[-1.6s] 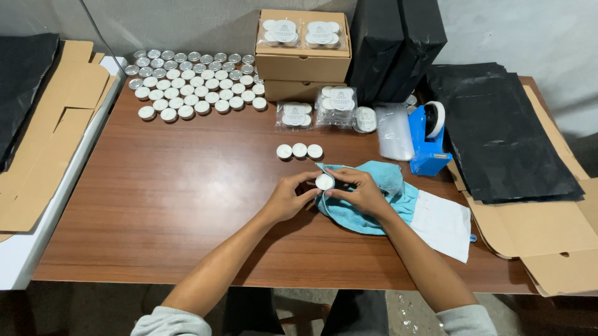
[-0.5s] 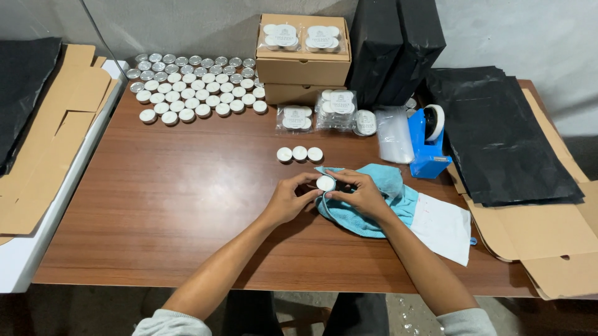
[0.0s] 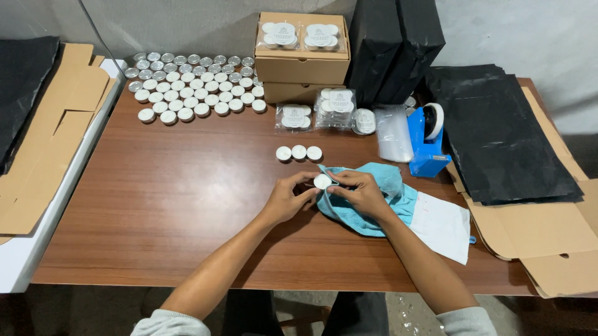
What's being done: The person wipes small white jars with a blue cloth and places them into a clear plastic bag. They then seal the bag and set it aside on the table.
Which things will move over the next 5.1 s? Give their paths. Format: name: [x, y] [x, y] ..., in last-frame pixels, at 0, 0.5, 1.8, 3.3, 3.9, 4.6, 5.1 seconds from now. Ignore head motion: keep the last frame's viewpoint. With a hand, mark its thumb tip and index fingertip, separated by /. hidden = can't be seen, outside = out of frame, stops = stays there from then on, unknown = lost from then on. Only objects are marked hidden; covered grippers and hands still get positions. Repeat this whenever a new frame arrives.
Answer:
small round white jar: [322, 182] [321, 179] [322, 183] [306, 170] stops
blue cloth with white end: [372, 200] [373, 200] [369, 203] [368, 202] [388, 202] [412, 211] [412, 213]
left hand: [320, 192]/[321, 177] [321, 189]/[320, 171] [321, 191]/[318, 176] [304, 180]/[298, 168] [300, 169]/[288, 168] [244, 145]/[243, 148] [246, 145]/[246, 150]
right hand: [326, 189]/[325, 173] [329, 184]/[328, 169] [328, 182]/[325, 168] [332, 176]/[328, 165] [432, 196]/[436, 186] [381, 222]/[386, 204] [405, 155]/[405, 144]

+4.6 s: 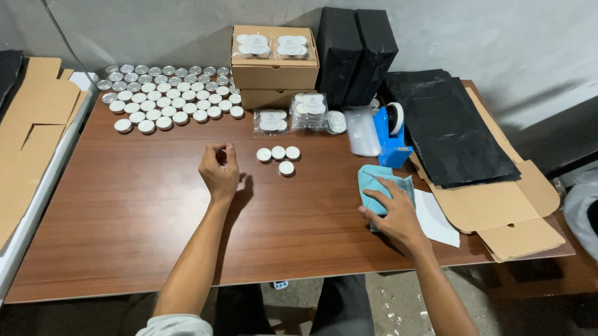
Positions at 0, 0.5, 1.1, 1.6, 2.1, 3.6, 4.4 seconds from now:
small round white jar: [286, 169] [286, 169] [286, 169] [286, 169] [286, 169] hidden [320, 160]
small round white jar: [263, 155] [263, 155] [263, 155] [263, 155] [263, 155] [265, 153] [300, 147]
clear plastic bag: hidden hidden [364, 133] [373, 147] [322, 168] [238, 127] [287, 152]
left hand: [228, 145]/[227, 149] [229, 146]/[229, 150] [230, 145]/[230, 150] [230, 145]/[230, 151] [283, 171]/[286, 163] [231, 144]/[230, 145] [268, 161]/[266, 160]
right hand: [360, 209]/[363, 192] [375, 149]/[374, 139] [372, 152]/[375, 150] [394, 156]/[390, 155] [347, 153]/[343, 146] [272, 166]/[262, 157] [312, 168]/[326, 160]

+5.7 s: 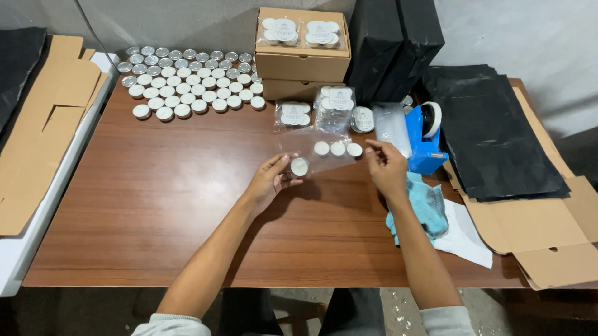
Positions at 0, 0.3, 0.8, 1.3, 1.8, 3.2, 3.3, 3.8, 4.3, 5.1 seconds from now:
small round white jar: [299, 167] [301, 169] [302, 175] [309, 186] [307, 187] [302, 186] [303, 186] [293, 177] [301, 184] [299, 182]
small round white jar: [338, 148] [338, 148] [338, 148] [338, 148] [338, 148] [338, 148] [338, 148] [336, 149] [347, 159] [361, 164]
small round white jar: [354, 149] [354, 152] [355, 160] [326, 180] [317, 172] [321, 184] [308, 163] [279, 162] [293, 167] [296, 164]
clear plastic bag: [316, 153] [318, 153] [323, 162] [328, 176] [324, 174] [322, 175] [321, 174] [302, 154] [314, 162] [319, 168]
left hand: [288, 156]/[297, 154] [292, 159]/[300, 157] [295, 163]/[305, 163] [311, 186]/[314, 177] [306, 184]/[308, 172] [311, 192]/[313, 172] [315, 189]/[315, 176] [293, 167]/[297, 155] [305, 172]/[307, 162] [305, 170]/[306, 158]
right hand: [368, 150]/[366, 141] [354, 163]/[362, 152] [355, 171]/[355, 151] [341, 186]/[338, 176] [354, 173]/[343, 159] [332, 187]/[322, 186] [335, 194]/[324, 167] [341, 166]/[341, 146] [342, 167]/[356, 148] [361, 173]/[356, 153]

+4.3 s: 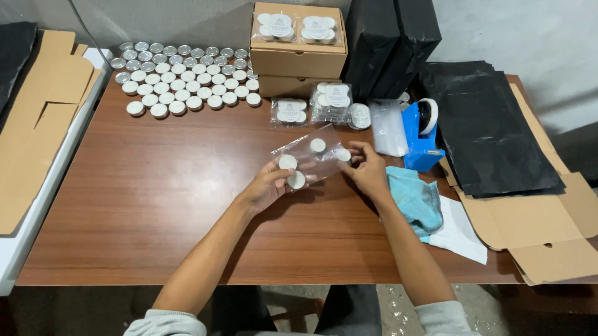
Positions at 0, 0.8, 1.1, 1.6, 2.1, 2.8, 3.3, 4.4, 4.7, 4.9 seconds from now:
small round white jar: [295, 180] [293, 179] [294, 178] [296, 184] [300, 184] [283, 172] [289, 175] [291, 171] [302, 180] [302, 180]
small round white jar: [318, 146] [318, 146] [318, 146] [318, 146] [318, 146] [327, 144] [345, 159] [315, 161] [318, 164] [318, 165]
small round white jar: [343, 155] [356, 160] [355, 157] [345, 169] [316, 183] [298, 165] [305, 171] [307, 174] [318, 178] [318, 179]
small round white jar: [288, 163] [290, 160] [291, 160] [296, 166] [297, 166] [278, 151] [285, 156] [299, 156] [299, 168] [300, 168]
clear plastic bag: [308, 158] [314, 164] [314, 163] [318, 171] [321, 170] [302, 150] [310, 158] [307, 155] [309, 164] [309, 165]
left hand: [299, 168]/[301, 158] [300, 166]/[300, 155] [299, 167]/[299, 157] [303, 173]/[305, 164] [302, 178]/[304, 165] [289, 161]/[285, 151] [296, 167]/[294, 156] [291, 156]/[293, 155] [297, 162]/[300, 153] [295, 162]/[301, 154]
right hand: [338, 163]/[352, 144] [356, 169]/[352, 150] [354, 167]/[354, 147] [346, 182]/[341, 156] [340, 173]/[336, 150] [319, 153]/[331, 140] [348, 171]/[342, 150] [323, 155]/[329, 155] [321, 155]/[329, 154] [327, 153]/[330, 153]

